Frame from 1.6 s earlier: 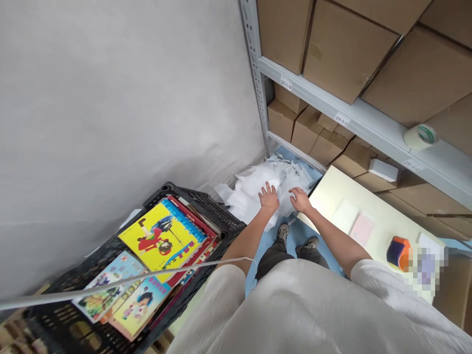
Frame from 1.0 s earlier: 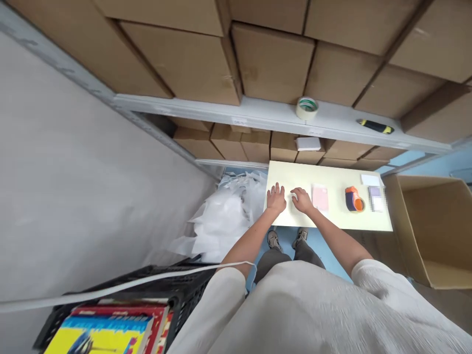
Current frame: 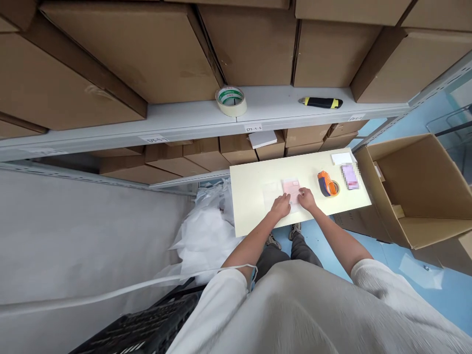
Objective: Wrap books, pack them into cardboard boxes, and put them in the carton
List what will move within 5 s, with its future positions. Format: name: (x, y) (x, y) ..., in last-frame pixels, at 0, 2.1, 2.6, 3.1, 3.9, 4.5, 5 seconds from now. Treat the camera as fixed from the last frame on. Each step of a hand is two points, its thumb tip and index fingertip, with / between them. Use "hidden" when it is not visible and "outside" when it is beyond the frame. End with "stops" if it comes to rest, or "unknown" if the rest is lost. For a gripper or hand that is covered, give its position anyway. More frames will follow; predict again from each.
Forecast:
small pink book: (291, 192) (272, 193) (267, 188) (247, 185) (241, 180) (246, 179) (246, 179)
translucent white wrapping bag: (271, 194) (273, 200) (268, 194) (248, 188) (240, 183) (245, 184) (245, 184)
left hand: (288, 204)/(290, 196) (268, 200)/(267, 196) (260, 195)/(259, 189) unknown
right hand: (300, 196)/(298, 190) (282, 200)/(281, 198) (276, 194)/(275, 191) (256, 189)/(255, 186) (261, 190)/(260, 184) (293, 199)/(289, 195) (308, 204)/(302, 201)

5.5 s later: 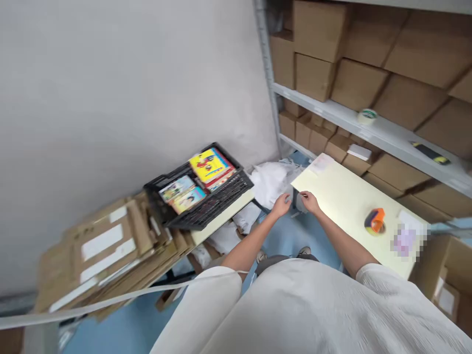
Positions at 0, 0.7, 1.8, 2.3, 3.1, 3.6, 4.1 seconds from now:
small cardboard box with white labels: (103, 244) (103, 244) (108, 251) (99, 253) (81, 257) (101, 256) (99, 256)
left hand: (290, 202)/(292, 196) (168, 237)/(171, 225) (69, 289)/(53, 288) (68, 290)/(43, 299) (45, 299)/outside (67, 297)/(19, 310) (72, 298)/(32, 304)
right hand: (302, 198)/(298, 194) (182, 225)/(176, 223) (123, 256)/(119, 243) (119, 255)/(113, 247) (109, 255)/(100, 248) (117, 246)/(122, 234) (116, 245)/(110, 233)

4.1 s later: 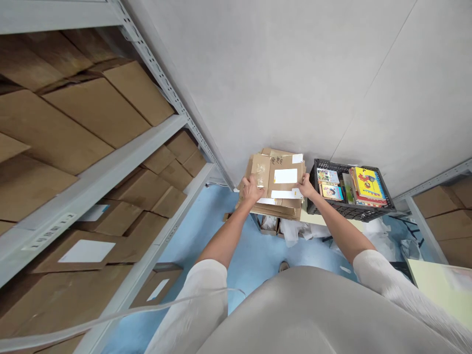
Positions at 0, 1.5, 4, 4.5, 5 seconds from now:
small cardboard box with white labels: (277, 177) (470, 265) outside outside outside
left hand: (263, 189)/(254, 176) (414, 240)/(422, 229) outside outside outside
right hand: (297, 183)/(299, 173) outside outside outside outside

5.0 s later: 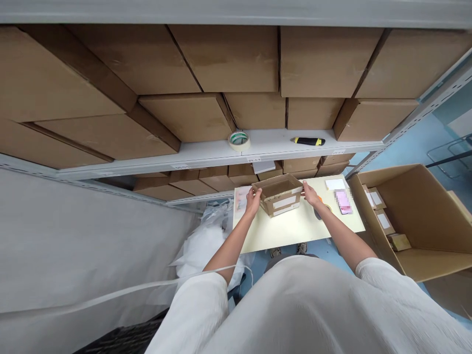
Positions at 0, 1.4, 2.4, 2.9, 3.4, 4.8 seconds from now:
small cardboard box with white labels: (280, 194) (277, 200) (279, 205) (281, 206) (282, 206) (283, 209)
orange and blue tape dispenser: (319, 209) (319, 209) (319, 209) (319, 209) (319, 209) (300, 194)
left hand: (260, 189)/(256, 187) (262, 201)/(259, 189) (269, 208)/(265, 194) (271, 209)/(267, 195) (277, 212)/(280, 206) (274, 213)/(278, 206)

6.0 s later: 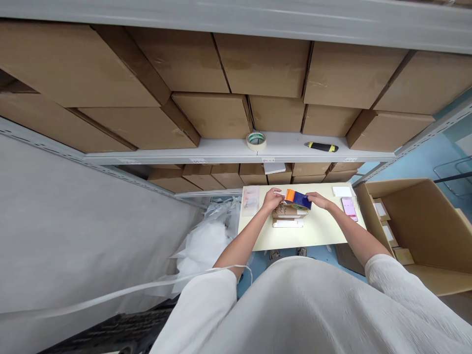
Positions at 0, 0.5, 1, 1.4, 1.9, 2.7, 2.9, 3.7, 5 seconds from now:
orange and blue tape dispenser: (298, 200) (293, 200) (297, 199) (296, 199) (296, 200) (309, 201) (325, 202) (325, 204) (316, 202)
left hand: (287, 197)/(281, 192) (279, 197)/(272, 190) (261, 202)/(253, 197) (265, 206)/(259, 202) (270, 205)/(268, 202) (279, 212)/(281, 195) (279, 211)/(281, 195) (279, 211)/(280, 194) (284, 212)/(281, 193)
right hand: (306, 199)/(306, 202) (302, 210)/(300, 201) (308, 208)/(305, 200) (308, 207)/(305, 200) (308, 207)/(305, 199) (321, 209)/(317, 201) (338, 209)/(332, 203) (337, 212)/(330, 204) (322, 206)/(318, 203)

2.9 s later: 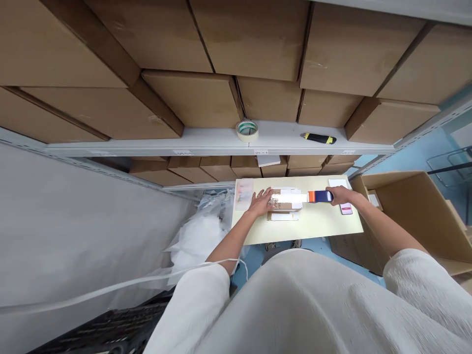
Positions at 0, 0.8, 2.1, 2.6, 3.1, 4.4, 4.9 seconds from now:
small cardboard box with white labels: (284, 203) (284, 202) (286, 202) (285, 203) (285, 203) (284, 186) (285, 198)
orange and blue tape dispenser: (321, 197) (319, 200) (309, 197) (317, 198) (320, 199) stops
left hand: (273, 206)/(275, 189) (274, 206)/(274, 188) (278, 206)/(276, 187) (278, 208)/(275, 189) (276, 208)/(274, 189) (271, 198)/(269, 195) (270, 193)/(262, 187)
right hand: (333, 204)/(328, 197) (332, 206)/(326, 198) (317, 201)/(313, 197) (316, 206)/(321, 201) (322, 204)/(323, 201) (298, 195)/(301, 193) (299, 191)/(301, 189)

